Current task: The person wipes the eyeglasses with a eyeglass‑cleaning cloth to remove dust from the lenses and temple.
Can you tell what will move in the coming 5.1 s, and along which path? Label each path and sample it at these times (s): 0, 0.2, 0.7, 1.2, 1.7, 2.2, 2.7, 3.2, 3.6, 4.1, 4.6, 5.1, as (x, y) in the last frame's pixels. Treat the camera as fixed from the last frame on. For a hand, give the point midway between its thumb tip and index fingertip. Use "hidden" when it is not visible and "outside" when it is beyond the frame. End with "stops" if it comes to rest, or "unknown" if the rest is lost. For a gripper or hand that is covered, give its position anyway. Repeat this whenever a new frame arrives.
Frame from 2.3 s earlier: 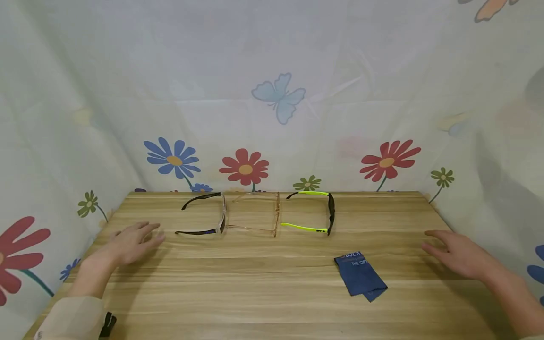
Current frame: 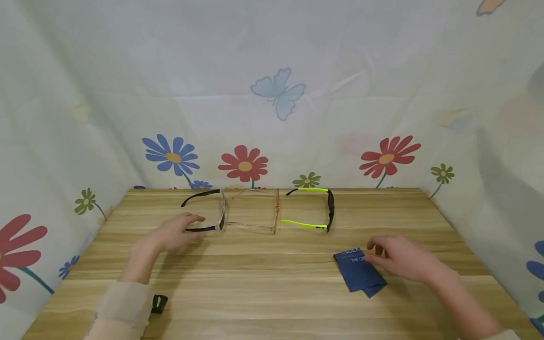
clear-framed sunglasses with dark temples: (213, 211) (213, 211) (213, 211) (213, 210) (211, 215) (211, 217) (217, 224) (219, 232) (218, 231) (218, 232) (223, 240) (221, 246)
left hand: (212, 225) (213, 226) (216, 227) (217, 232) (219, 235) (219, 236) (220, 246) (223, 225) (221, 209) (221, 208) (216, 218) (214, 218)
right hand: (366, 254) (363, 256) (360, 261) (356, 267) (356, 268) stops

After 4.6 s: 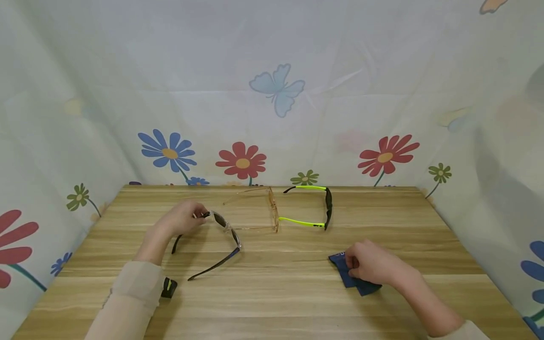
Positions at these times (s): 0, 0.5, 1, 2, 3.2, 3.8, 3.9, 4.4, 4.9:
clear-framed sunglasses with dark temples: (220, 238) (218, 244) (223, 257) (243, 263) (262, 256) (273, 245) (275, 246) (284, 221) (281, 222)
blue eyeglass-cleaning cloth: (353, 273) (353, 272) (352, 273) (336, 267) (317, 247) (319, 244) (319, 243) (321, 234) (317, 233)
left hand: (213, 216) (211, 216) (223, 224) (250, 227) (262, 223) (269, 222) (269, 223) (272, 223) (269, 230)
right hand: (352, 270) (352, 270) (352, 269) (336, 261) (321, 246) (319, 241) (320, 241) (323, 233) (320, 233)

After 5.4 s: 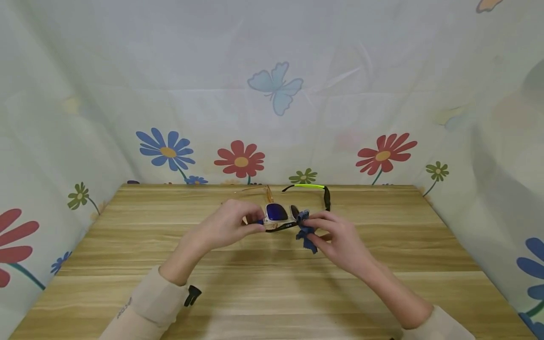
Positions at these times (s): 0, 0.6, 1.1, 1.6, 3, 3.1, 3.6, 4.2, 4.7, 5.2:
blue eyeglass-cleaning cloth: (306, 232) (301, 233) (295, 230) (290, 230) (288, 226) (289, 227) (299, 232) (291, 220) (287, 219) (296, 224)
right hand: (309, 231) (302, 227) (294, 224) (290, 226) (289, 230) (290, 230) (297, 226) (293, 219) (287, 223) (294, 223)

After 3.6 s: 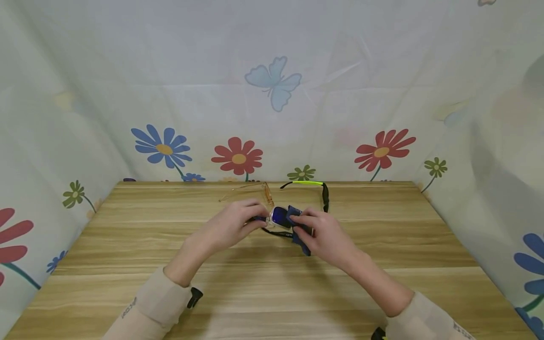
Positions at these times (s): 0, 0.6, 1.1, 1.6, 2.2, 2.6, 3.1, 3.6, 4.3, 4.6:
clear-framed sunglasses with dark temples: (278, 222) (277, 224) (276, 226) (279, 227) (279, 228) (277, 229) (276, 227) (275, 228) (270, 232) (271, 232)
blue eyeglass-cleaning cloth: (298, 230) (289, 218) (285, 217) (294, 222) (291, 222) (287, 222) (288, 224) (288, 224) (277, 222) (278, 222)
left hand: (272, 221) (274, 222) (277, 224) (275, 221) (276, 225) (276, 226) (273, 228) stops
right hand: (295, 224) (291, 217) (285, 221) (292, 221) (289, 222) (284, 223) (287, 224) (288, 225) (280, 227) (280, 225)

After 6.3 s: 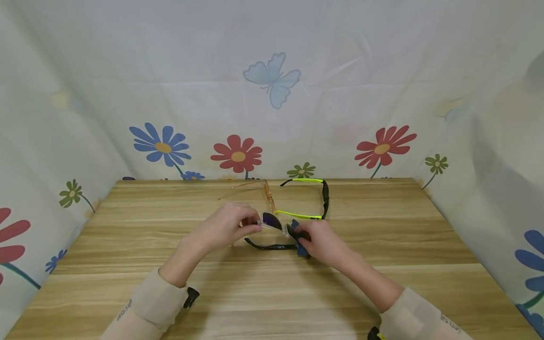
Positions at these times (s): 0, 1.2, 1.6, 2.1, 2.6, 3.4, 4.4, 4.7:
blue eyeglass-cleaning cloth: (299, 238) (296, 233) (297, 240) (296, 238) (290, 231) (295, 234) (290, 230) (289, 230)

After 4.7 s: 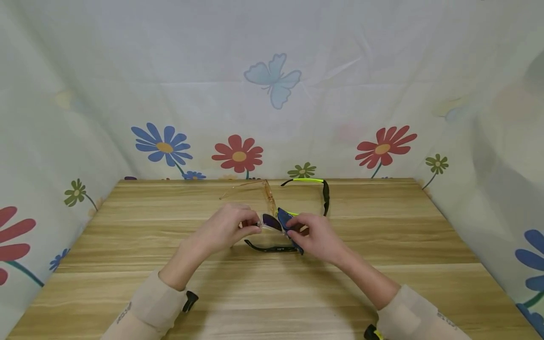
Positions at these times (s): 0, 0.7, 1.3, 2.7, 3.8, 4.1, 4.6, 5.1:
clear-framed sunglasses with dark temples: (275, 230) (273, 236) (274, 239) (281, 248) (276, 238) stops
blue eyeglass-cleaning cloth: (290, 230) (288, 226) (288, 229) (288, 225) (315, 234) (311, 250) (303, 254) (311, 248)
right hand: (290, 230) (289, 233) (291, 231) (292, 227) (314, 229) (306, 244) (298, 237) (309, 226)

